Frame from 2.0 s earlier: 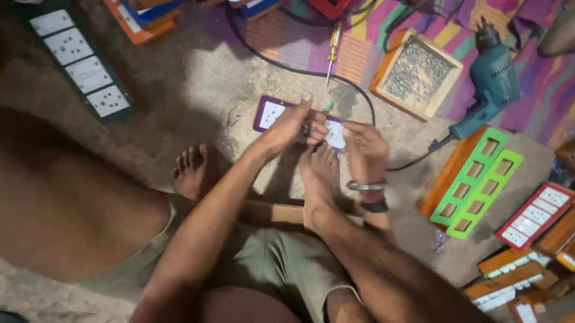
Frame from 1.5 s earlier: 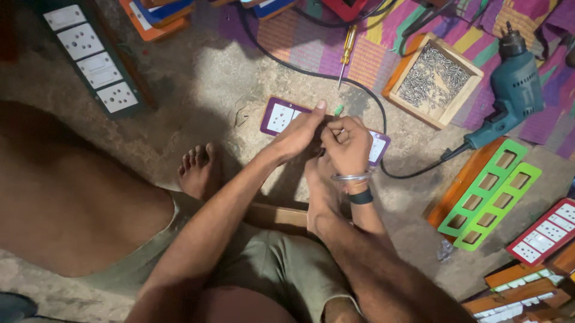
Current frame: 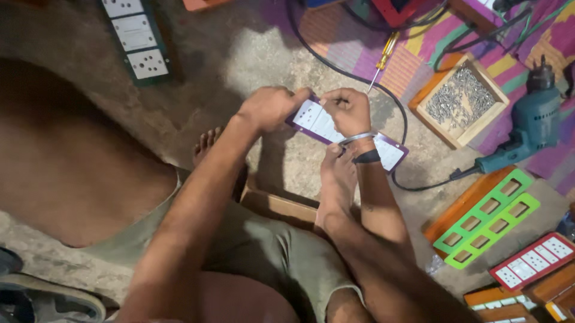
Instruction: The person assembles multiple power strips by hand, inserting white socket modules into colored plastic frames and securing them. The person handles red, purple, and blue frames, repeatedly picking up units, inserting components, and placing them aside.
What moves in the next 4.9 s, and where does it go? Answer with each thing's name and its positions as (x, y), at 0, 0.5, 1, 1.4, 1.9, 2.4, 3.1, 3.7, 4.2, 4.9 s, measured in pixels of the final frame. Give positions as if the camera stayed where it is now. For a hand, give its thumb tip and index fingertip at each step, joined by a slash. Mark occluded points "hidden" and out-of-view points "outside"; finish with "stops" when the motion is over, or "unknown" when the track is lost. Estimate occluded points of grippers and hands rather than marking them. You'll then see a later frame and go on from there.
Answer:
purple-framed socket board: (347, 134) (346, 133) (352, 140) (352, 140) (352, 140) (347, 134) (346, 133) (348, 134) (342, 130) (488, 57)
handful of small screws: hidden hidden (303, 106) (317, 116) hidden hidden hidden hidden hidden hidden
left hand: (295, 121)/(303, 97) (294, 126)/(303, 98) (304, 66)/(322, 89) (319, 74)/(337, 100) (323, 95)/(313, 91) (289, 123)/(309, 87) (296, 115)/(310, 91) (294, 128)/(307, 90) (298, 126)/(304, 87) (318, 45)/(316, 56)
right hand: (322, 102)/(323, 101) (321, 101)/(323, 102) (338, 103)/(338, 97) (330, 121)/(328, 110) (342, 116)/(345, 115) (308, 134)/(306, 131) (304, 130)/(309, 132) (319, 125)/(320, 126) (361, 164)/(384, 132) (442, 132)/(513, 102)

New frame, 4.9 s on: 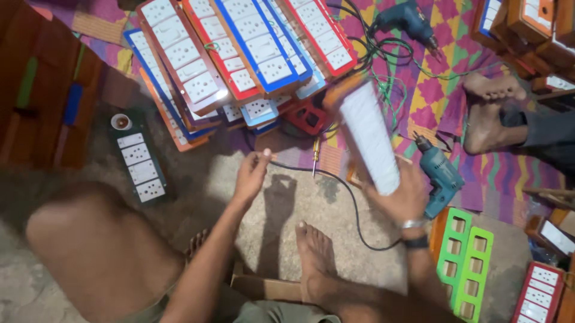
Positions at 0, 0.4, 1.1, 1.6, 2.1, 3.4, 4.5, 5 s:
purple-framed socket board: (367, 136) outside hidden hidden hidden hidden hidden hidden
purple-framed socket board: hidden hidden hidden hidden outside (492, 240) (307, 200) (302, 201)
left hand: (268, 154)/(270, 162) (288, 186)/(281, 191) (287, 184)/(284, 187) (291, 188)/(284, 188) (301, 214)/(294, 214) (318, 213)/(319, 212) (270, 193)/(260, 181) (255, 210)/(261, 169)
right hand: (366, 186)/(395, 156) (309, 43)/(341, 11) (420, 209)/(448, 200) (529, 309)/(552, 316) (547, 314)/(561, 316) (438, 254)/(451, 247) (341, 224)/(338, 194) (334, 228)/(341, 195)

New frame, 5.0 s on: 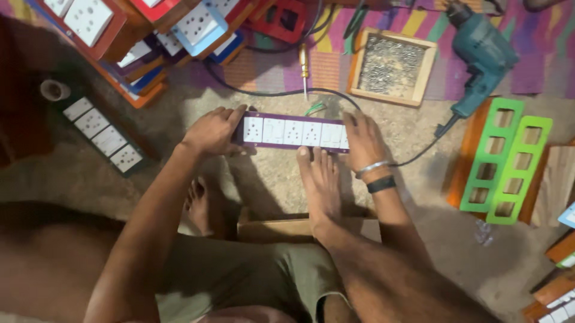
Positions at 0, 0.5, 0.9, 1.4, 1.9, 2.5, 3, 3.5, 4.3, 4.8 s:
purple-framed socket board: (296, 133) (300, 133) (301, 137) (303, 143) (303, 143) (310, 152) (306, 147) (306, 147) (311, 149) (313, 151)
left hand: (248, 153)/(242, 104) (244, 153)/(245, 107) (247, 157)/(243, 114) (252, 167)/(243, 127) (251, 169)/(243, 126) (262, 176)/(251, 136) (246, 105)/(275, 125) (284, 124)/(303, 134) (261, 176)/(254, 141) (258, 160)/(260, 134)
right hand: (343, 153)/(344, 114) (348, 155)/(353, 121) (351, 154)/(356, 119) (352, 155)/(356, 123) (355, 156)/(358, 124) (360, 164)/(363, 133) (338, 148)/(343, 129) (301, 153)/(300, 143) (371, 143)/(371, 139) (363, 141)/(365, 135)

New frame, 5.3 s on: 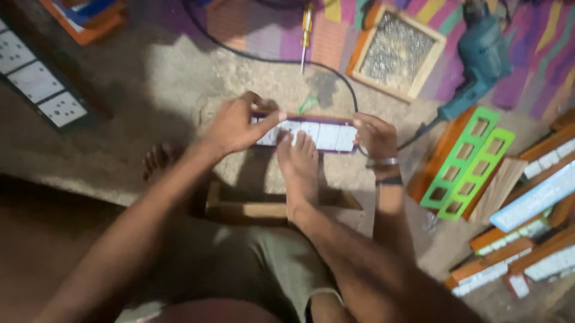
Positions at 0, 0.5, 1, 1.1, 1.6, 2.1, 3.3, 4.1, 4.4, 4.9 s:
left hand: (281, 116)/(259, 104) (289, 100)/(315, 116) (295, 110)/(305, 128) (288, 103)/(287, 121) (254, 133)/(244, 107) (269, 129)/(259, 113) (237, 148)/(234, 110) (234, 137)/(236, 104) (246, 98)/(250, 97) (253, 83)/(269, 96)
right hand: (358, 122)/(358, 116) (303, 139)/(303, 125) (321, 146)/(321, 142) (345, 151)/(344, 147) (332, 148)/(330, 144) (283, 138)/(296, 138) (262, 116)/(260, 113) (259, 112)/(264, 109) (273, 104)/(271, 101) (267, 124)/(268, 117)

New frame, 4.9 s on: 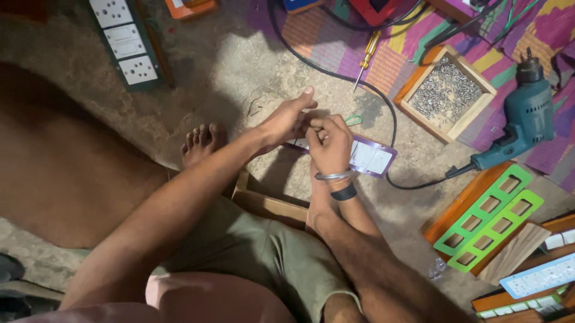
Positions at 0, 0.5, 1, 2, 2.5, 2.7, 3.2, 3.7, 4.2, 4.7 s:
purple-framed socket board: (338, 146) (338, 146) (338, 146) (340, 145) (340, 145) (330, 141) (422, 49) outside hidden hidden
left hand: (309, 89)/(316, 105) (313, 123)/(305, 132) (305, 127)/(303, 129) (283, 127)/(289, 107) (281, 137)/(289, 105) (284, 126)/(291, 109) (321, 53)/outside (313, 91)/(302, 59) (298, 91)/(291, 88) (299, 102)/(292, 92)
right hand: (310, 129)/(312, 123) (315, 130)/(318, 124) (313, 135)/(311, 129) (295, 147)/(294, 148) (301, 142)/(302, 141) (359, 164)/(367, 136) (407, 124)/(477, 85) outside (416, 241)/(429, 243) (322, 272)/(350, 274)

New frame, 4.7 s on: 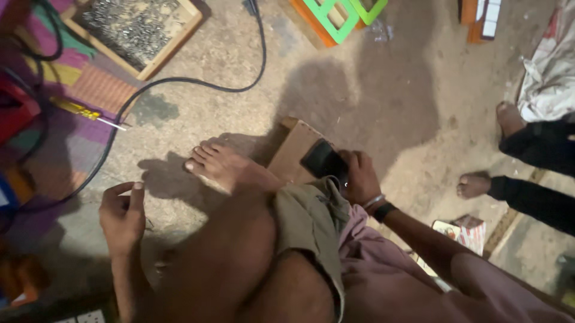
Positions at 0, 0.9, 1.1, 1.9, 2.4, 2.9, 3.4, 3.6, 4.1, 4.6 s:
left hand: (139, 186)/(132, 186) (147, 193)/(136, 195) (147, 194)/(136, 195) (150, 197)/(139, 197) (150, 199)/(139, 198) (151, 203)/(139, 203) (153, 204)/(141, 204) (153, 205)/(143, 205) (148, 200)/(149, 203) (150, 166)/(145, 171)
right hand: (330, 181)/(341, 152) (334, 175)/(340, 148) (331, 178)/(325, 146) (334, 180)/(333, 158) (328, 186)/(340, 165) (339, 205)/(341, 179) (333, 201)/(336, 168) (331, 195)/(338, 159) (329, 176)/(339, 150) (321, 157)/(320, 139)

